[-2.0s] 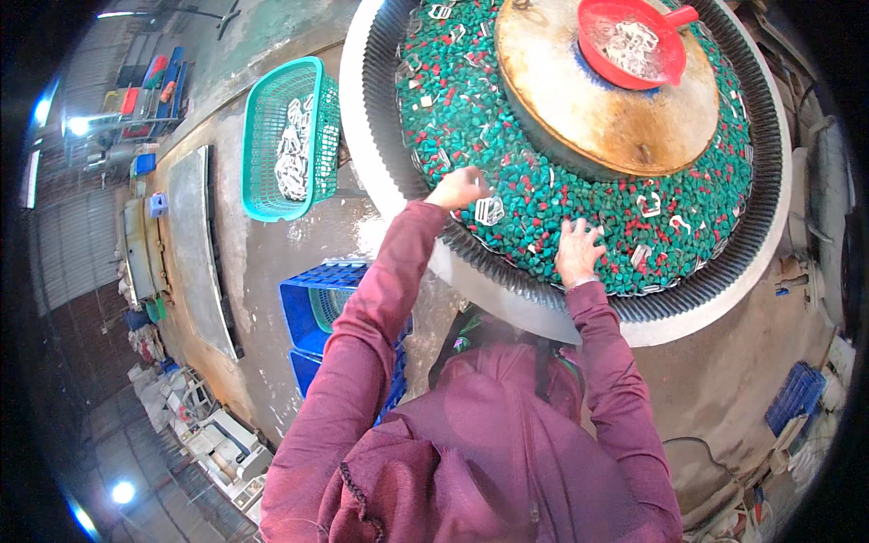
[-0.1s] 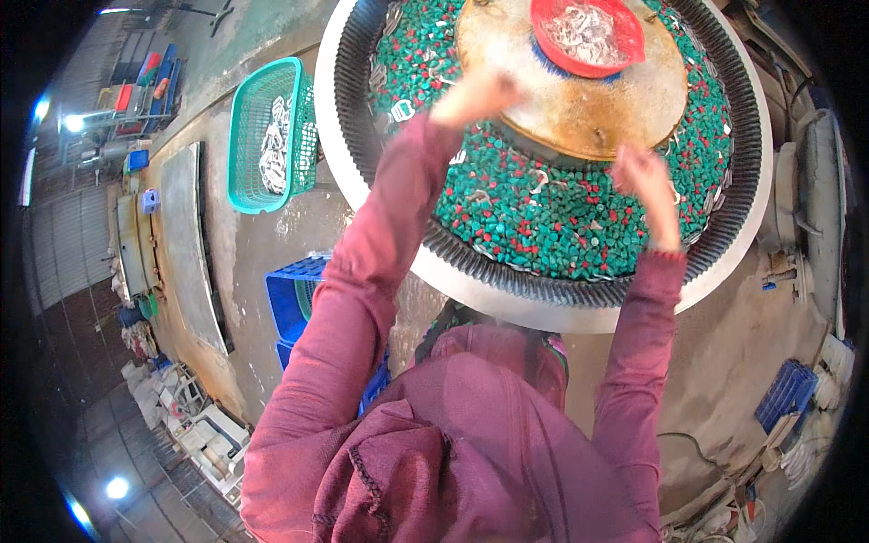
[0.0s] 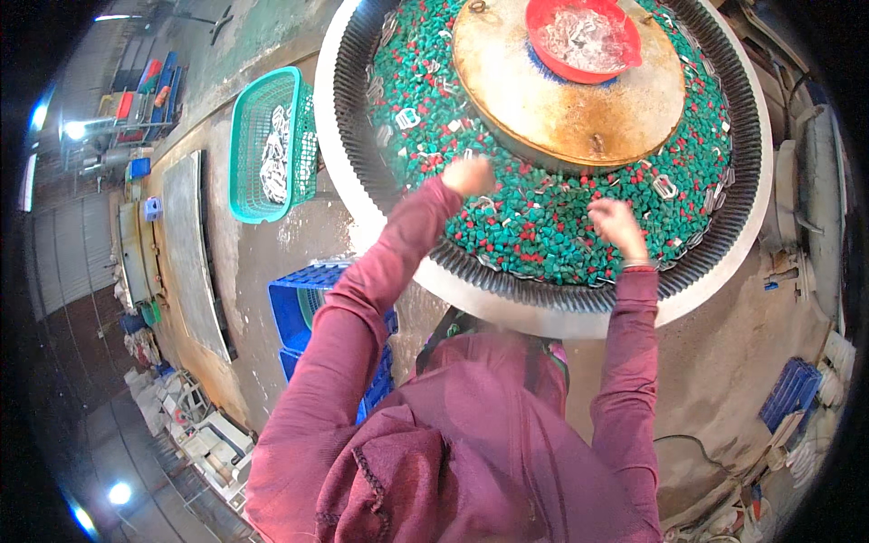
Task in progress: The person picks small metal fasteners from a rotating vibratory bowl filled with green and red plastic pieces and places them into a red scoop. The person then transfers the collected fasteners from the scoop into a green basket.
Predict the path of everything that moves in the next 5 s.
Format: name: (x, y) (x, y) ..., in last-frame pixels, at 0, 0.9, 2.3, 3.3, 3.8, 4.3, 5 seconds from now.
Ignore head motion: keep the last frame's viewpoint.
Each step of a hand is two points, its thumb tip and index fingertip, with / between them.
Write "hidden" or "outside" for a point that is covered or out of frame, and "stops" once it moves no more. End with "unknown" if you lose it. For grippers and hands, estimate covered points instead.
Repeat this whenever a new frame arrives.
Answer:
bunch of metal fasteners: hidden hidden (507, 244) hidden hidden (466, 214) (469, 216)
left hand: (492, 186)/(490, 172) (444, 206)/(451, 193) (500, 233)/(499, 212) (500, 187)/(487, 169) (458, 197)/(455, 185) (465, 225)/(450, 202) (479, 231)/(481, 213)
right hand: (588, 207)/(587, 204) (552, 257)/(550, 250) (579, 273)/(585, 273) (592, 209)/(594, 206) (519, 221)/(531, 208) (538, 244)/(543, 234) (534, 213)/(530, 207)

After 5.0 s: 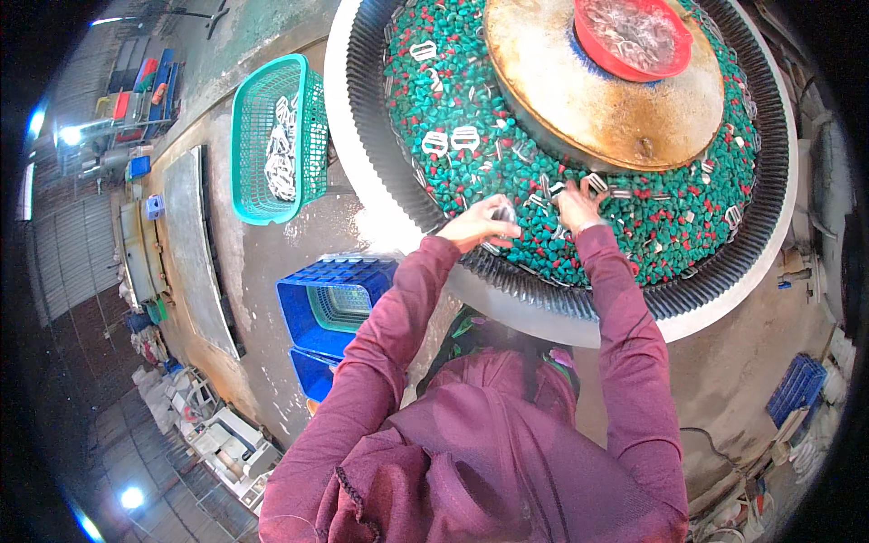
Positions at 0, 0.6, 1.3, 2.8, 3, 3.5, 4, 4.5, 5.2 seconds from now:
bunch of metal fasteners: (501, 217) (516, 229) (532, 242) hidden hidden hidden (559, 232) hidden hidden
left hand: (513, 234)/(513, 214) (508, 257)/(500, 246) (540, 233)/(537, 230) (469, 228)/(467, 224) (484, 241)/(476, 232) (509, 235)/(500, 222) (538, 226)/(539, 231) (641, 197)/(642, 150) (523, 246)/(527, 220)
right hand: (565, 212)/(560, 204) (565, 216)/(577, 217) (660, 185)/(655, 165) (559, 254)/(568, 221) (554, 269)/(562, 249) (533, 265)/(537, 260) (595, 228)/(581, 210) (640, 161)/(617, 135) (594, 214)/(589, 199)

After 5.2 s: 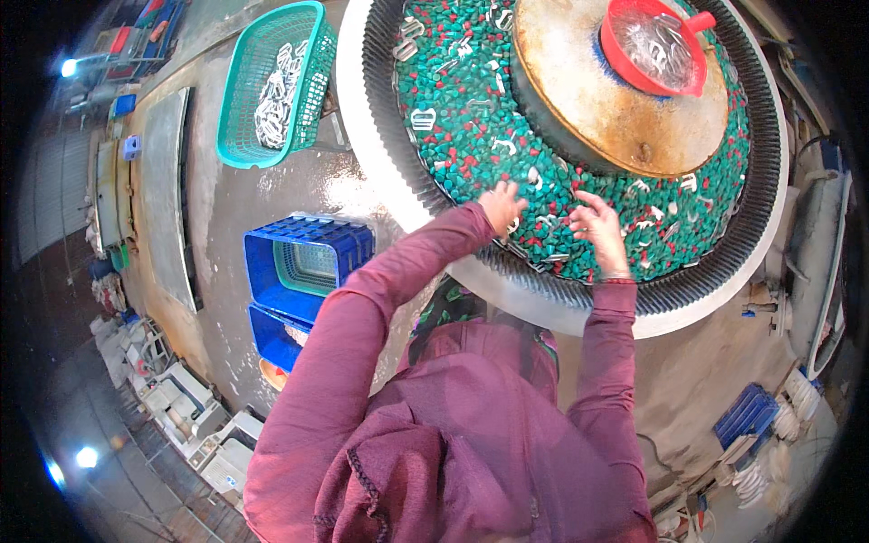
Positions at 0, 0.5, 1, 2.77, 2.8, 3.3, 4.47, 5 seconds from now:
bunch of metal fasteners: hidden (506, 185) hidden (543, 195) (553, 187) hidden hidden hidden
bunch of metal fasteners: hidden hidden (603, 233) (590, 216) (594, 214) hidden hidden hidden
left hand: (504, 226)/(513, 201) (513, 202)/(514, 194) (537, 257)/(534, 251) (545, 184)/(562, 178) (551, 180)/(568, 170) (692, 19)/(677, 19) (486, 212)/(483, 207) (560, 191)/(598, 149)
right hand: (582, 205)/(579, 191) (551, 236)/(557, 220) (614, 246)/(612, 217) (588, 221)/(587, 215) (592, 218)/(591, 210) (726, 65)/(706, 44) (577, 214)/(565, 204) (605, 203)/(573, 180)

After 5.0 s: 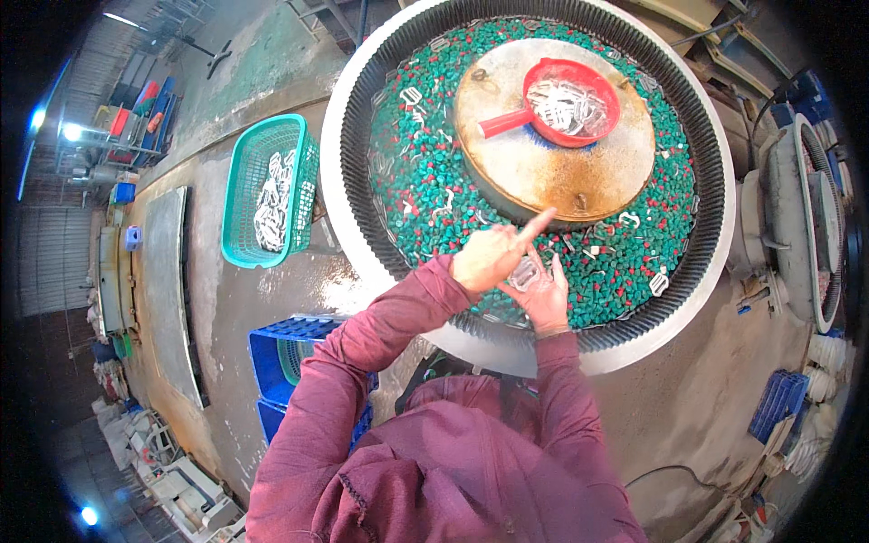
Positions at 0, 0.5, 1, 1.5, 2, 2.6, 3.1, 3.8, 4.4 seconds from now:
bunch of metal fasteners: hidden hidden hidden hidden (532, 279) (555, 275) (571, 267) (603, 164) hidden
left hand: (512, 255)/(535, 211) (441, 212)/(429, 187) (471, 294)/(466, 294) (474, 253)/(478, 241) (528, 297)/(530, 275) (498, 259)/(497, 261) (489, 249)/(510, 223) (553, 146)/(546, 148) (485, 319)/(494, 306)
right hand: (556, 254)/(524, 243) (606, 99)/(583, 90) (532, 271)/(534, 257) (528, 269)/(529, 260) (532, 298)/(529, 273) (553, 287)/(557, 267) (589, 260)/(572, 241) (608, 163)/(601, 149) (548, 300)/(546, 290)

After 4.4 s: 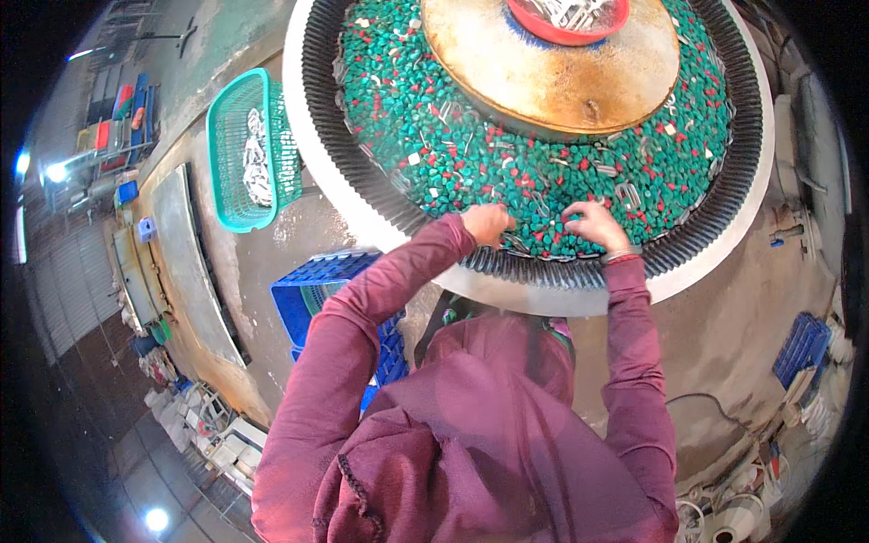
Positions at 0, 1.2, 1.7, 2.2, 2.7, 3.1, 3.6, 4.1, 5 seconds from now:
bunch of metal fasteners: hidden hidden (486, 184) (527, 218) (558, 246) (504, 203) (553, 207) (595, 212) outside
left hand: (499, 247)/(508, 232) (456, 199)/(451, 200) (486, 190)/(485, 179) (532, 226)/(528, 225) (553, 245)/(551, 236) (502, 176)/(521, 193) (542, 229)/(561, 220) (587, 259)/(586, 229) outside
right hand: (569, 224)/(567, 212) (558, 213)/(559, 203) (540, 224)/(545, 199) (578, 253)/(593, 207) (585, 244)/(582, 222) (567, 185)/(581, 173) (599, 248)/(589, 231) (608, 220)/(599, 196) outside

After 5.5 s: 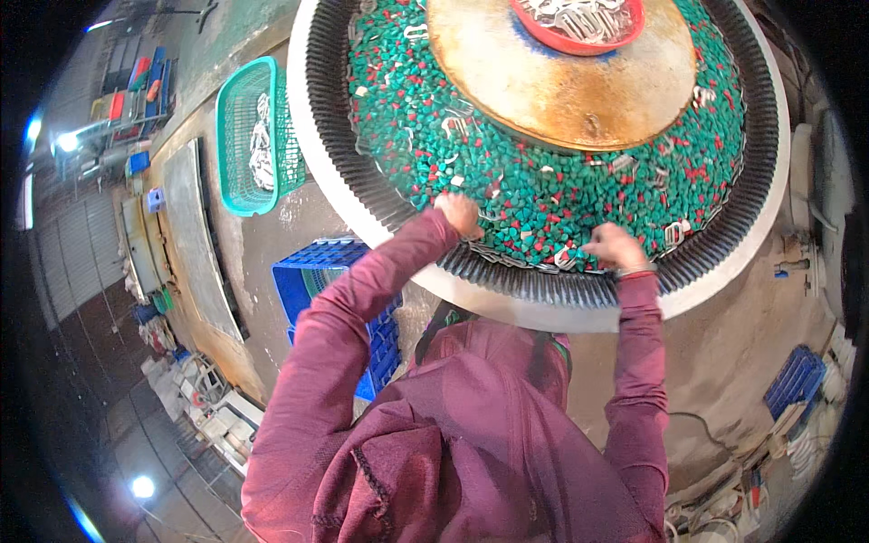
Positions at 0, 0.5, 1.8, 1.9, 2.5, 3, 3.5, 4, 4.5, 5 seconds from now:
red plastic scoop: (577, 22) (577, 22) (577, 22) (560, 3) (527, 35) (279, 116) (207, 161) (202, 287) (461, 424) (498, 353)
left hand: (479, 231)/(460, 210) (483, 231)/(492, 219) (584, 34)/(563, 22) (601, 59)/(618, 61) (565, 105)/(547, 122) (322, 169)/(324, 180) (221, 188)/(217, 189) (244, 288)/(238, 297) (480, 424)/(481, 436) (513, 345)/(507, 364)
right hand: (584, 248)/(592, 244) (523, 261)/(533, 257) (618, 40)/(622, 16) (616, 60)/(621, 30) (692, 285)/(701, 268) (628, 242)/(635, 228) (630, 250)/(629, 234) (615, 202)/(609, 185) (458, 286)/(449, 274) (522, 356)/(514, 355)

